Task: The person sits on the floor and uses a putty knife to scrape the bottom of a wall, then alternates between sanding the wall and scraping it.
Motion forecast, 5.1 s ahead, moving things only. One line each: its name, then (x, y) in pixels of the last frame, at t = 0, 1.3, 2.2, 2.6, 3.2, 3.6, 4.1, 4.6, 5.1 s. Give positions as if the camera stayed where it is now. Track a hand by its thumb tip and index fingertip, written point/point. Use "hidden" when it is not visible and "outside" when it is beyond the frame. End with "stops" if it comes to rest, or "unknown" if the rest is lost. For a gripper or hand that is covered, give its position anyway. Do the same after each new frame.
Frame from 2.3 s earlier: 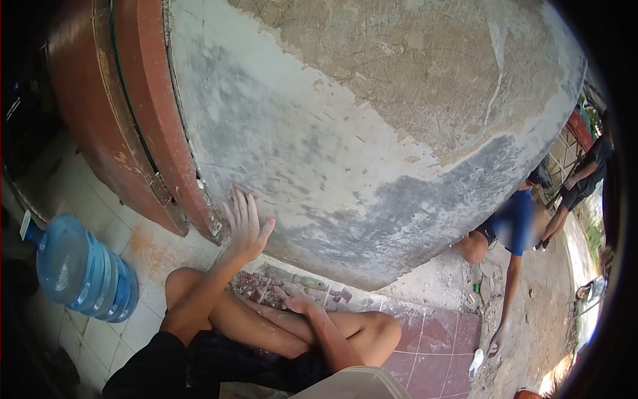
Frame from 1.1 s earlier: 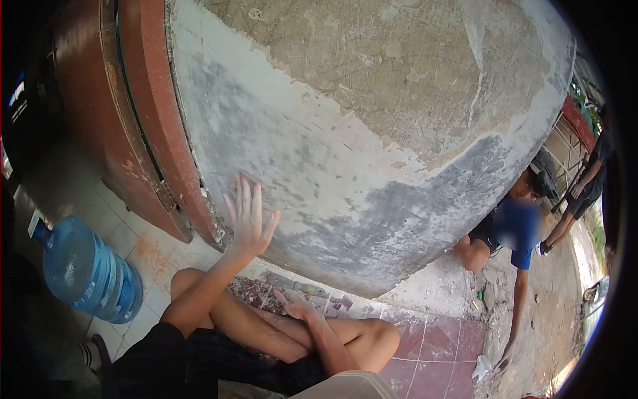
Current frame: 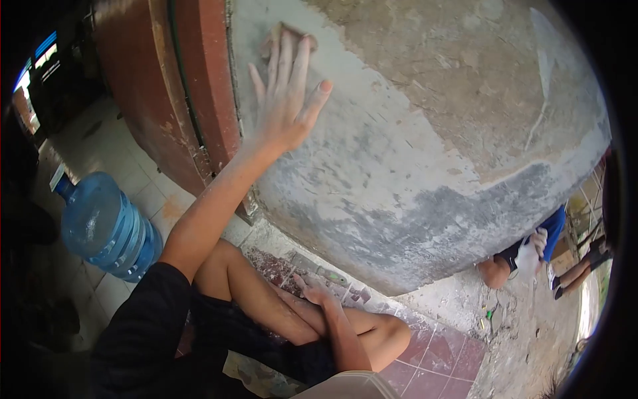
folded piece of sandpaper: (289, 41) (286, 62) (278, 75) (278, 97) (275, 17) (303, 63) (322, 157) (303, 267) (310, 264)
left hand: (335, 87)/(305, 37) (319, 108)/(297, 63) (318, 112)/(289, 70) (311, 134)/(287, 92) (323, 48)/(282, 6) (359, 118)/(312, 58) (332, 184)/(334, 173) (293, 268)/(293, 262) (302, 265)/(306, 261)
right hand: (294, 275)/(296, 279) outside (301, 289)/(302, 277) (295, 301)/(296, 288) (294, 293)/(295, 282) (290, 292)/(291, 284) (302, 289)/(303, 284) (302, 273)/(312, 258) (306, 267)/(309, 269)

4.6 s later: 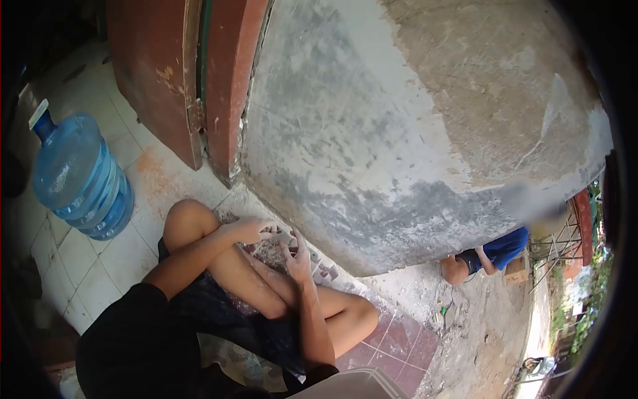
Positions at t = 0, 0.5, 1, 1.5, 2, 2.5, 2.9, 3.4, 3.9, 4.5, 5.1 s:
folded piece of sandpaper: (282, 237) (289, 235) (290, 239) (293, 241) (288, 237) (286, 234) (373, 172) (354, 182) (395, 154) (398, 146) (380, 164)
left hand: (271, 237)/(272, 232) (281, 236)/(285, 231) (281, 232)/(288, 225) (269, 239)/(276, 233) (271, 238)/(277, 230) (280, 239)/(283, 236) (359, 178)/(380, 169) (358, 222)/(358, 184) (392, 207)/(403, 162) (392, 200)/(401, 152) (373, 211)/(386, 169)
right hand: (281, 243)/(292, 229) (284, 238)/(286, 240) (287, 237)/(291, 239) (291, 237)/(296, 235) (290, 238)/(296, 237) (290, 232)/(293, 224) (303, 231)/(302, 223) (299, 229)/(296, 220) (295, 229)/(290, 223) (285, 230)/(278, 228) (282, 231)/(275, 229)

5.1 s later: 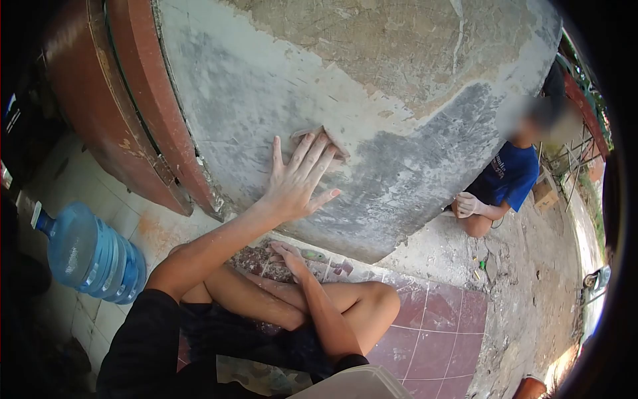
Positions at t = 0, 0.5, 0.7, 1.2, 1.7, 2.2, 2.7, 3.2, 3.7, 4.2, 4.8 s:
folded piece of sandpaper: (320, 144) (292, 175) (303, 152) (309, 178) (323, 144) (326, 147) (312, 165) (318, 172) (324, 174) (323, 177) (336, 142)
left hand: (334, 193)/(327, 146) (310, 209)/(300, 175) (319, 196)/(309, 155) (326, 216)/(318, 180) (345, 190)/(331, 146) (345, 199)/(332, 151) (357, 203)/(323, 163) (346, 211)/(326, 172) (350, 214)/(335, 173) (343, 214)/(336, 176) (357, 192)/(349, 143)
right hand: (274, 244)/(268, 244) (279, 242)/(273, 241) (274, 242)/(268, 243) (280, 239)/(272, 241) (275, 241)/(270, 251) (266, 252)/(264, 255) (268, 260)/(267, 253) (268, 259)/(266, 250) stops

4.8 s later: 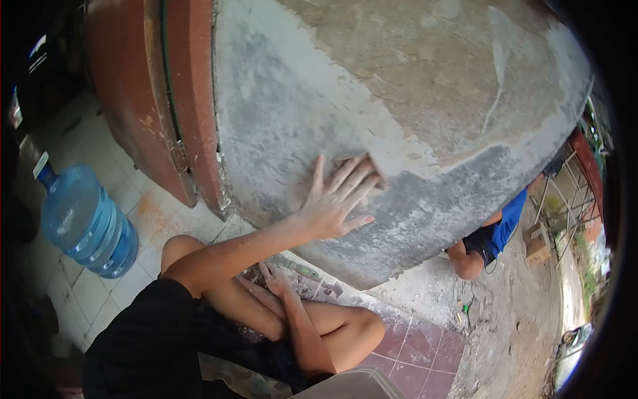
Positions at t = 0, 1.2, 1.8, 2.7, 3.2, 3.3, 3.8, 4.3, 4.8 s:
folded piece of sandpaper: (361, 171) (333, 181) (327, 202) (289, 225) (274, 252) stops
left hand: (369, 221)/(373, 175) (353, 226)/(348, 182) (339, 245)/(339, 208) (286, 239)/(290, 234) (272, 246)/(274, 246) stops
right hand: (261, 264)/(260, 262) (262, 268)/(261, 265) (263, 271)/(263, 264) (263, 263)/(263, 261) (280, 255)/(279, 248) (279, 256)/(276, 250) (283, 252)/(279, 247) stops

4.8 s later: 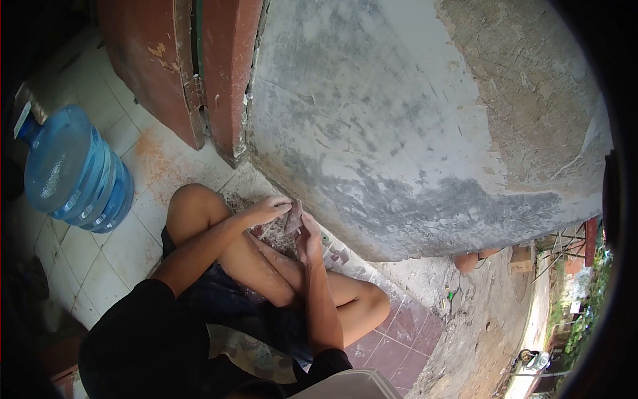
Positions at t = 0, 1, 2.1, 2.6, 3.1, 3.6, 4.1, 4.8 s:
left hand: (291, 207)/(293, 206) (342, 288)/(354, 279) (332, 396)/(344, 394) (331, 397)/(350, 394) (327, 392)/(349, 390) (289, 198)/(290, 195) (288, 205)/(289, 201) (288, 206)/(289, 202)

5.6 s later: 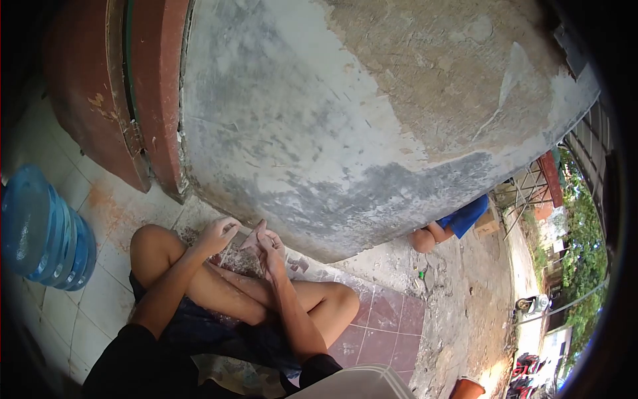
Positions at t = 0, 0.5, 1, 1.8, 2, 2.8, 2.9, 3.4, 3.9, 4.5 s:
folded piece of sandpaper: (255, 235) (356, 190) (346, 146) (317, 145) (318, 157) (315, 181) (320, 170) (320, 163) (331, 154) (332, 150)
right hand: (263, 234)/(263, 231) (356, 199)/(360, 190) (355, 166)/(352, 149) (335, 165)/(328, 150) (334, 176)/(327, 162) (331, 191)/(323, 180) (338, 185)/(330, 172) (337, 180)/(330, 167) (340, 171)/(335, 161) (342, 171)/(335, 158)

